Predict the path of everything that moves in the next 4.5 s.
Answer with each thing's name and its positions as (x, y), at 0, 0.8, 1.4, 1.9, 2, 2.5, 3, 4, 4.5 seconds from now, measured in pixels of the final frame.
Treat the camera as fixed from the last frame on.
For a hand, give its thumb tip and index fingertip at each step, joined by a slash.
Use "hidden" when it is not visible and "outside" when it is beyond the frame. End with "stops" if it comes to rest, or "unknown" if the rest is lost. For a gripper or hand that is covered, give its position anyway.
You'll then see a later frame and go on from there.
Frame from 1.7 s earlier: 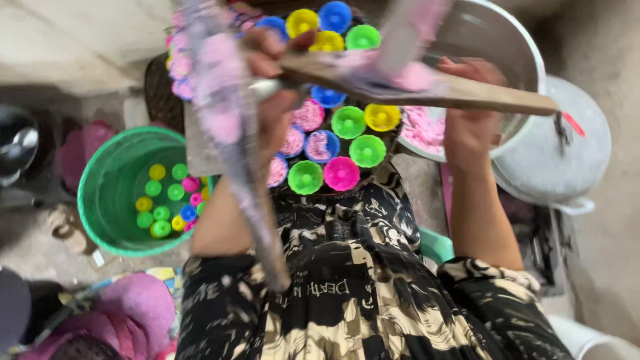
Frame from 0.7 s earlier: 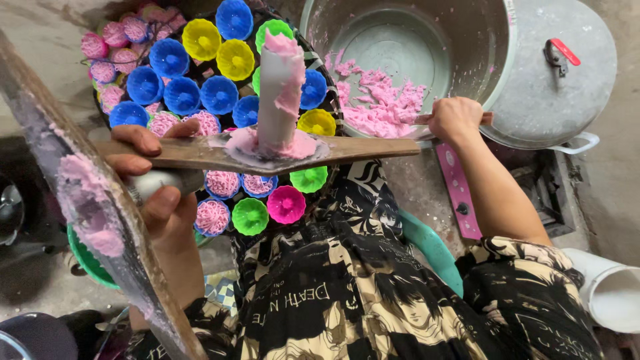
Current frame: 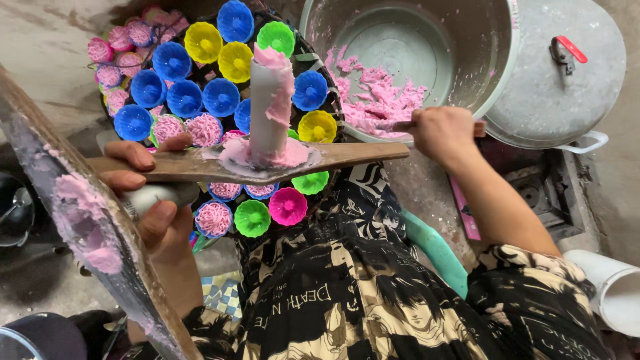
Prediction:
wooden press handle with metal barrel: (88, 228) (59, 259) (61, 256) (46, 269) (53, 266) (69, 283) (27, 338) (348, 196) (216, 312)
wooden press handle with white plunger: (268, 160) (246, 178) (247, 178) (240, 185) (241, 185) (249, 199) (208, 241) (330, 232) (213, 341)
wooden dough spatula: (410, 127) (387, 117) (389, 123) (434, 109) (441, 111) (409, 118) (426, 103) (485, 175) (267, 280)
left hand: (174, 206)/(134, 180) (149, 233)/(110, 215) (148, 230)/(111, 211) (138, 238)/(99, 220) (142, 236)/(104, 218) (158, 249)/(119, 230) (127, 290)/(79, 278) (338, 207)/(333, 175) (218, 323)/(196, 290)
right hand: (413, 126)/(418, 124) (374, 119)/(395, 118) (377, 127)/(399, 125) (424, 116)/(443, 110) (433, 116)/(454, 112) (402, 122)/(421, 118) (435, 108)/(438, 106) (540, 190)/(530, 153) (310, 290)/(251, 253)

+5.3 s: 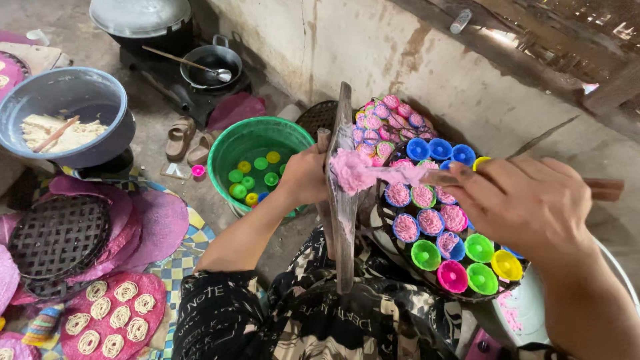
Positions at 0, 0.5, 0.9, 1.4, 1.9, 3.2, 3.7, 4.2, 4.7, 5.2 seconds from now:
wooden press handle with metal barrel: (343, 178) (314, 168) (324, 168) (348, 176) (323, 163) (328, 159) (327, 158) (302, 160) (269, 121) (492, 194)
wooden press handle with white plunger: (326, 205) (328, 216) (342, 220) (334, 213) (340, 211) (349, 202) (345, 209) (330, 212) (338, 188) (529, 295)
wooden dough spatula: (445, 178) (439, 168) (431, 179) (415, 175) (443, 168) (385, 161) (385, 169) (387, 188) (592, 306) hidden
left hand: (341, 181)/(339, 164) (320, 177)/(316, 157) (328, 177)/(325, 163) (350, 184)/(347, 163) (329, 171)/(324, 151) (324, 159)/(318, 147) (329, 171)/(324, 151) (312, 158)/(316, 145) (299, 157)/(298, 121) (506, 220)/(535, 194)
right hand: (453, 172)/(476, 185) (442, 170)/(459, 161) (439, 191)/(452, 175) (400, 188)/(401, 170) (440, 176)/(453, 166) (398, 171)/(408, 165) (391, 177)/(401, 169) (399, 197)/(404, 185) (589, 318)/(606, 324) (594, 337)/(530, 278)

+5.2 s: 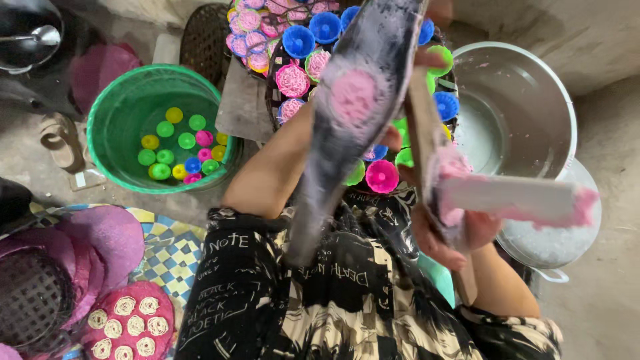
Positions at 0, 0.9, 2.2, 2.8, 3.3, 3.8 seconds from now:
wooden press handle with metal barrel: (355, 98) (372, 133) (397, 127) (393, 137) (397, 139) (396, 146)
wooden press handle with white plunger: (440, 190) (421, 138) (436, 109) (427, 122) (429, 130) (441, 129)
left hand: (382, 126)/(404, 74) (363, 152)/(365, 127) outside/(365, 7) (338, 16)/(362, 29) (348, 13)/(367, 30) (349, 21)/(382, 35)
right hand: (508, 212)/(438, 169) (381, 193)/(431, 156) (478, 154)/(439, 152) (469, 177)/(444, 183) (463, 185)/(445, 193) (486, 179)/(433, 177)

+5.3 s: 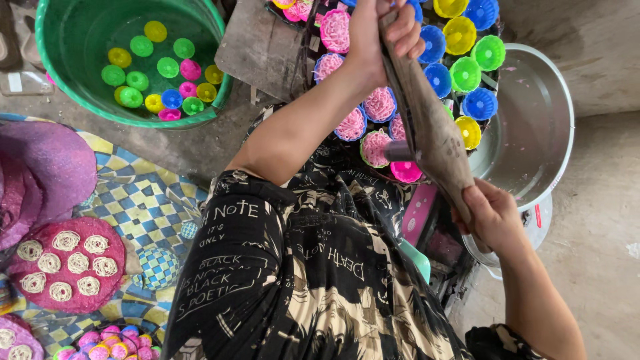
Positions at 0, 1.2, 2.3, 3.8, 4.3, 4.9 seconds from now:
wooden press handle with metal barrel: (412, 145) (495, 184) (385, 31) (551, 51) (542, 65) (517, 68)
wooden press handle with white plunger: (435, 140) outside (639, 188) (573, 119) (566, 128) (546, 133)
wooden dough spatula: hidden hidden hidden (467, 177) (443, 159) (444, 162)
left hand: outside/(392, 15) (455, 160)/(462, 148) (464, 79)/(490, 29) (551, 88)/(584, 59) (540, 103)/(579, 74) (518, 106)/(559, 78)
right hand: (467, 187)/(453, 198) (589, 181)/(637, 180) outside (474, 185)/(469, 187) (445, 164)/(440, 164) (443, 156)/(443, 160)

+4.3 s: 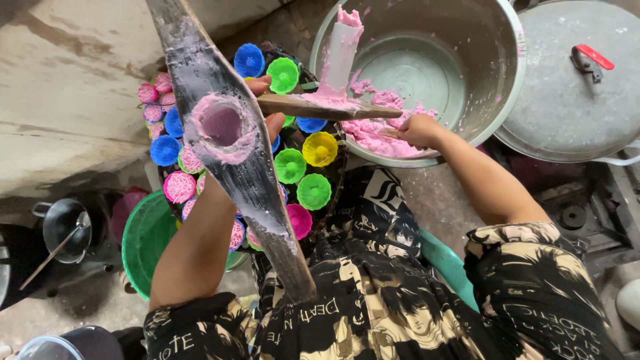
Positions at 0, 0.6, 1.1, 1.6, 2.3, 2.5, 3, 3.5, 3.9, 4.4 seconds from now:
wooden press handle with metal barrel: (222, 126) (221, 138) (214, 149) (271, 133) (362, 84) (357, 96) (376, 108) (345, 99) (360, 109) (365, 117)
wooden press handle with white plunger: (330, 106) (330, 118) (326, 132) (339, 169) (367, 147) (380, 180) (369, 182) (381, 172) (360, 169) (385, 179)
wooden dough spatula: (395, 133) (394, 137) (403, 134) (484, 63) (417, 83) (413, 118) (433, 133) (480, 71) (485, 92) (402, 158)
left hand: (283, 119)/(262, 88) (282, 130)/(263, 98) (275, 142)/(255, 110) (297, 149)/(287, 122) (354, 103)/(347, 90) (343, 100)/(340, 87) (358, 117)/(355, 104) (340, 116)/(335, 101) (348, 117)/(345, 108) (356, 121)/(353, 111)
right hand: (399, 136)/(399, 138) (384, 137)/(394, 135) (391, 139)/(408, 141) (499, 77)/(488, 79) (402, 110)/(383, 84) (432, 120)/(399, 101) (420, 137)/(422, 112) (504, 85)/(536, 41) (496, 116)/(527, 78) (402, 158)/(379, 145)

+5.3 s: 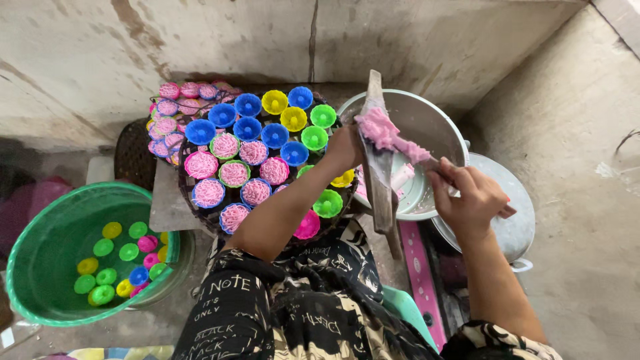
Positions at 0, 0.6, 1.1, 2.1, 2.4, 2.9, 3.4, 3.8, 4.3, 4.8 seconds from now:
wooden press handle with metal barrel: (376, 140) (357, 130) (288, 107) (255, 175) (254, 181) (167, 223) (65, 250) (78, 220) (139, 214) (207, 207)
wooden press handle with white plunger: (390, 205) (374, 210) (349, 178) (332, 155) (283, 155) (209, 217) (83, 296) (129, 271) (177, 234) (258, 186)
wooden dough spatula: (435, 167) (420, 192) (451, 158) (415, 197) (406, 207) stops
round woven tray of colorful molds: (268, 163) (268, 163) (268, 163) (268, 163) (268, 163) (268, 163) (284, 165) (287, 151) (255, 155) (255, 155)
left hand: (366, 145)/(363, 140) (356, 143)/(354, 133) (312, 114)/(316, 102) (262, 190)/(254, 149) (255, 194)/(245, 169) (217, 224)/(202, 199) (148, 252)/(121, 231) (168, 237)/(140, 214) (191, 236)/(167, 205) (159, 185)/(189, 139)
right hand: (436, 174)/(447, 166) (425, 192)/(434, 183) (457, 174)/(463, 169) (315, 203)/(354, 122) (291, 224)/(282, 161) (287, 179)/(289, 126) (353, 127)/(346, 137) (368, 163)/(358, 160) (362, 213)/(359, 213) (282, 255)/(254, 244)

